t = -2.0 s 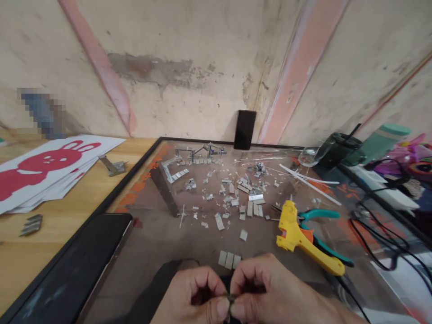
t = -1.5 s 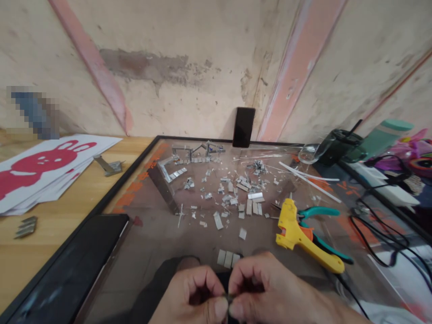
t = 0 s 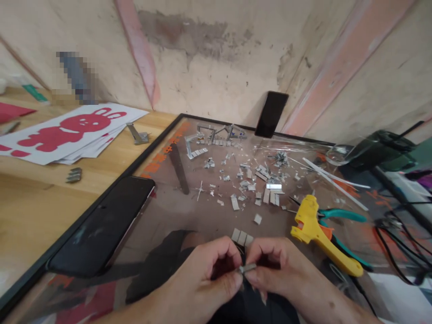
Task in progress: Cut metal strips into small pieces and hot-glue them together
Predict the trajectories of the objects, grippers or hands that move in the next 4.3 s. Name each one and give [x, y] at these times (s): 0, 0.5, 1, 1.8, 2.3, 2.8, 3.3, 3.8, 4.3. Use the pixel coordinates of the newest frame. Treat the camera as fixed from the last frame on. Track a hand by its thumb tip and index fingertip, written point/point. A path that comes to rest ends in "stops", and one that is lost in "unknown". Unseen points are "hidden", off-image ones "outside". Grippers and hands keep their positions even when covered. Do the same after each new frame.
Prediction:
small flat metal piece: [247, 268] [245, 273] [246, 299] [237, 266] [225, 247] [216, 232] [209, 220] hidden hidden
small square metal staple block: hidden hidden hidden hidden hidden [225, 178] [216, 196] [209, 213] [210, 215]
left hand: [246, 276]/[240, 277] [243, 283]/[239, 284] [250, 307]/[238, 297] [243, 263]/[231, 266] [221, 228]/[226, 221] [215, 227]/[222, 222] [206, 213]/[218, 209] [210, 212]/[210, 215] [212, 213]/[211, 212]
right hand: [245, 275]/[252, 278] [242, 281]/[249, 290] [252, 309]/[256, 319] [255, 264]/[243, 275] [255, 234]/[240, 236] [228, 181]/[227, 180] [213, 192]/[215, 198] [214, 189]/[218, 192] [210, 221]/[217, 222]

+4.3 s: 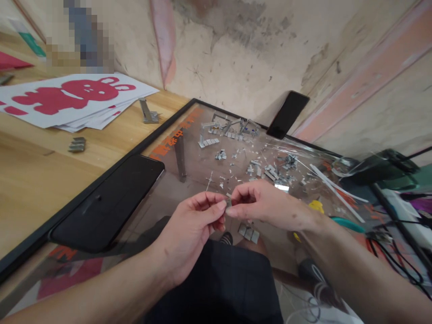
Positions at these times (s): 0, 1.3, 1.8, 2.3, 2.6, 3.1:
small square metal staple block: [227, 206] [298, 280] [295, 266] [291, 274] [287, 280] [258, 273]
left hand: [231, 204]/[227, 203] [292, 283]/[303, 285] [292, 272]/[282, 284] [288, 281]/[290, 264] [284, 285]/[292, 280] [254, 273]/[253, 270]
right hand: [226, 212]/[232, 214] [306, 283]/[302, 299] [300, 279]/[300, 274] [294, 277]/[293, 276] [291, 281]/[292, 284] [304, 279]/[294, 280]

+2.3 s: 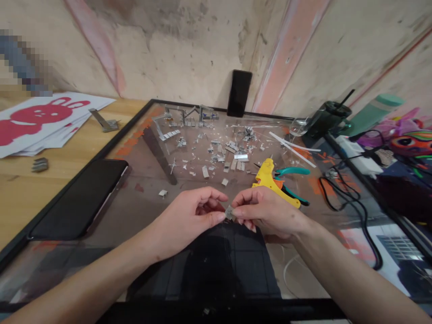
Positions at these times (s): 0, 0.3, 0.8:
small square metal staple block: [229, 212] [228, 218] [219, 225]
left hand: [225, 216]/[230, 206] [224, 221]/[232, 216] [214, 226]/[216, 225]
right hand: [232, 213]/[233, 214] [230, 217]/[234, 220] [241, 213]/[238, 218]

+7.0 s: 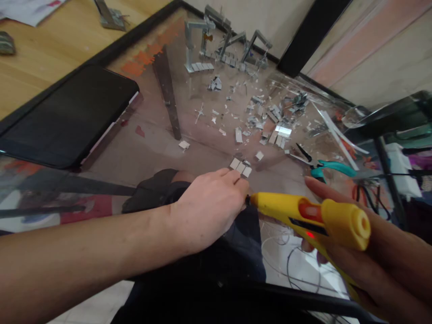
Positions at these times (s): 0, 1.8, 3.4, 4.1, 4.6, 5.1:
yellow hot glue gun: [312, 221] [310, 237] hidden hidden [319, 241] [318, 237]
small square metal staple block: [246, 200] hidden [254, 206] stops
left hand: [243, 202]/[240, 199] [246, 204]/[243, 202] [250, 208]/[247, 198] [251, 204]/[247, 200] [250, 204]/[250, 200] [248, 204]/[246, 198]
right hand: [306, 234]/[303, 190] [320, 258]/[311, 196] unknown

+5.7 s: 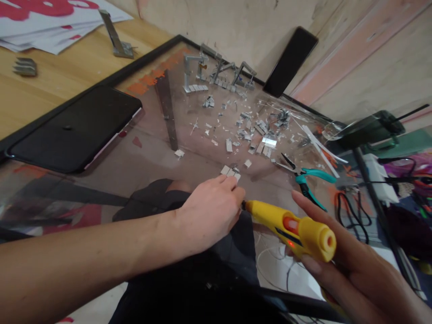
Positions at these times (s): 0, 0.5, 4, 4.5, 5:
yellow hot glue gun: [294, 229] [297, 230] hidden hidden [300, 239]
small square metal staple block: [242, 205] [243, 207] [240, 214] stops
left hand: [239, 205]/[237, 205] [239, 206]/[236, 205] [236, 214]/[242, 212] stops

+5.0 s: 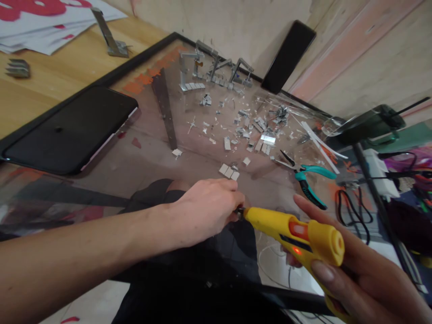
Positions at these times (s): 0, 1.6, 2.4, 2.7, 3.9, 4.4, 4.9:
yellow hot glue gun: [300, 236] hidden [306, 188] [294, 181] [312, 165] stops
small square metal staple block: [239, 211] [241, 213] [238, 218] [239, 215] [256, 199] [260, 193] [254, 196]
left hand: [237, 213]/[239, 211] [234, 213]/[238, 211] [234, 220]/[234, 208] [235, 214]/[233, 211] [257, 190]/[248, 206] [256, 183]/[248, 198] [247, 203]/[248, 193]

